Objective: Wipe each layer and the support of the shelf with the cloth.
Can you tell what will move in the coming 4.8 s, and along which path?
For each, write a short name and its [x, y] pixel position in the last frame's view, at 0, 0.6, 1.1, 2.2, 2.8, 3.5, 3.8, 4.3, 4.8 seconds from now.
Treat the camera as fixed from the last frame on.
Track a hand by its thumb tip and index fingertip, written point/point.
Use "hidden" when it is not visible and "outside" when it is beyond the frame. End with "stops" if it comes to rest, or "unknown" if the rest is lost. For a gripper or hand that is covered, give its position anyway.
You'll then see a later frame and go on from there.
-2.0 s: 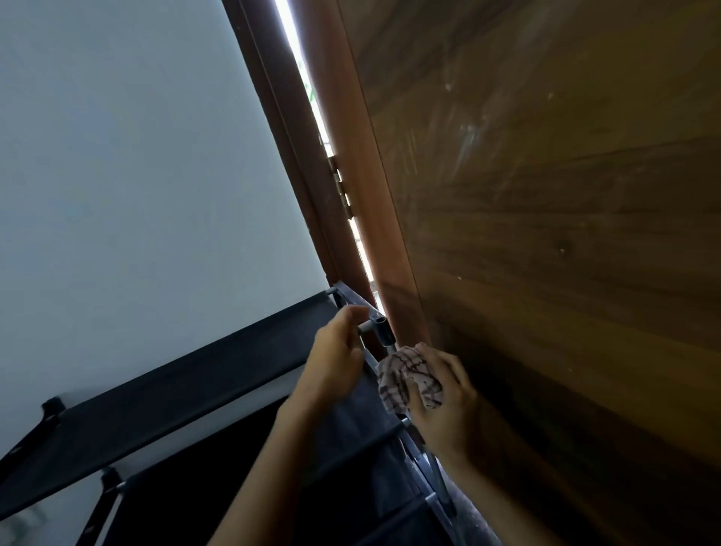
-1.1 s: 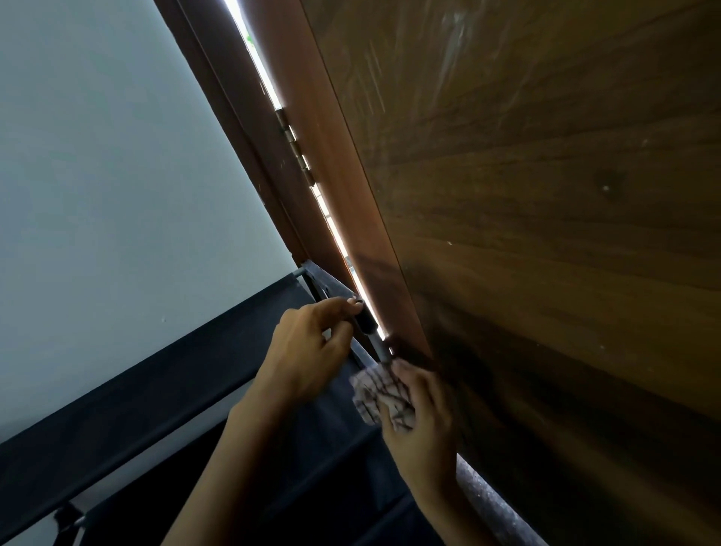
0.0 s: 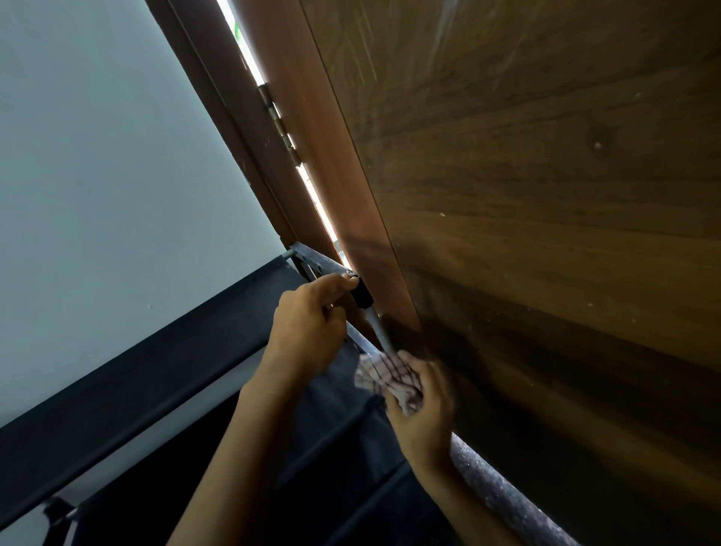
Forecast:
checked cloth: [389, 379] [425, 427] [427, 436] [430, 457] [497, 539] [453, 480] [456, 491] [457, 505] [455, 502]
left hand: [327, 302]/[351, 271] [387, 397]/[373, 359] [408, 369]/[398, 384] [408, 364]/[402, 375] [418, 424]/[411, 388] [444, 435]/[444, 437] [445, 430]/[437, 431] stops
right hand: [384, 389]/[401, 359] [415, 438]/[428, 403] [424, 439]/[432, 413] [431, 460]/[439, 437] [483, 533]/[493, 518] [443, 475]/[452, 460] [452, 488]/[457, 471] [461, 507]/[466, 493] [461, 487]/[468, 478]

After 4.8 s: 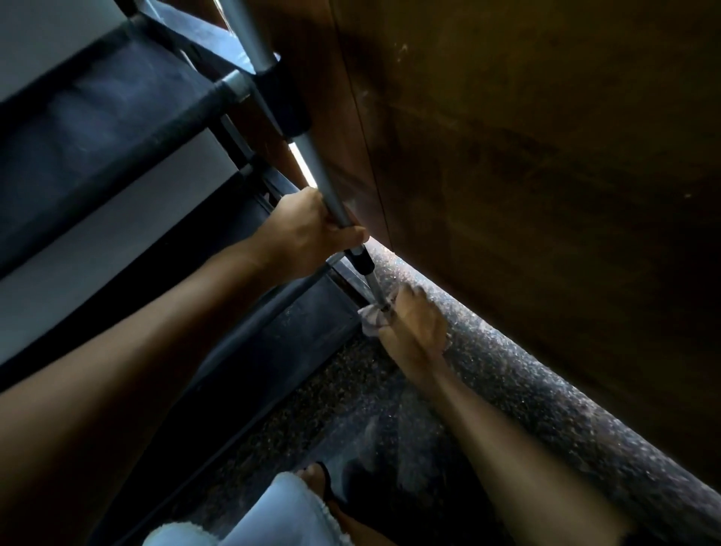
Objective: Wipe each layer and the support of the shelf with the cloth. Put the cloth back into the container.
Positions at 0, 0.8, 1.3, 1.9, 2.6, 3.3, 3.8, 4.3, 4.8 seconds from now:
checked cloth: [376, 319] [376, 338] [355, 308] hidden hidden hidden hidden hidden hidden
left hand: [365, 226]/[358, 227] [368, 226]/[361, 232] [315, 268]/[299, 230] unknown
right hand: [385, 302]/[395, 292] [366, 307]/[388, 321] [334, 258]/[366, 257] unknown

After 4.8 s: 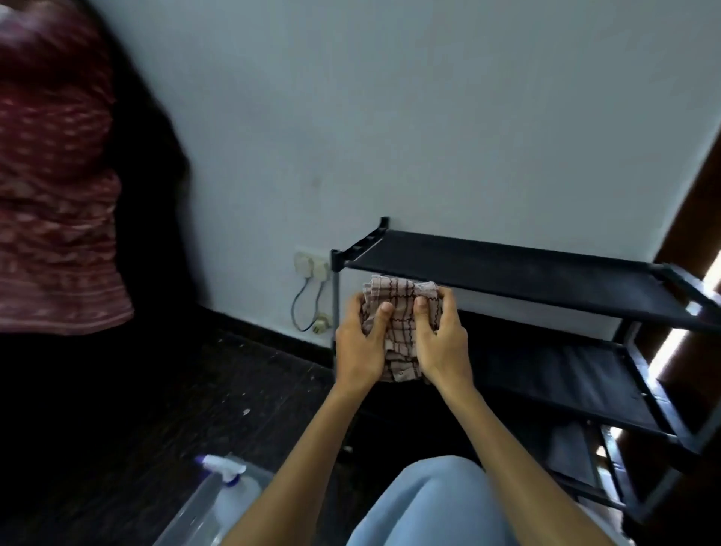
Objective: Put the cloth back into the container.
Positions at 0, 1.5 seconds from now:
checked cloth: [401, 324] outside
left hand: [388, 300]/[385, 291] outside
right hand: [418, 294]/[421, 285] outside/[242, 540]

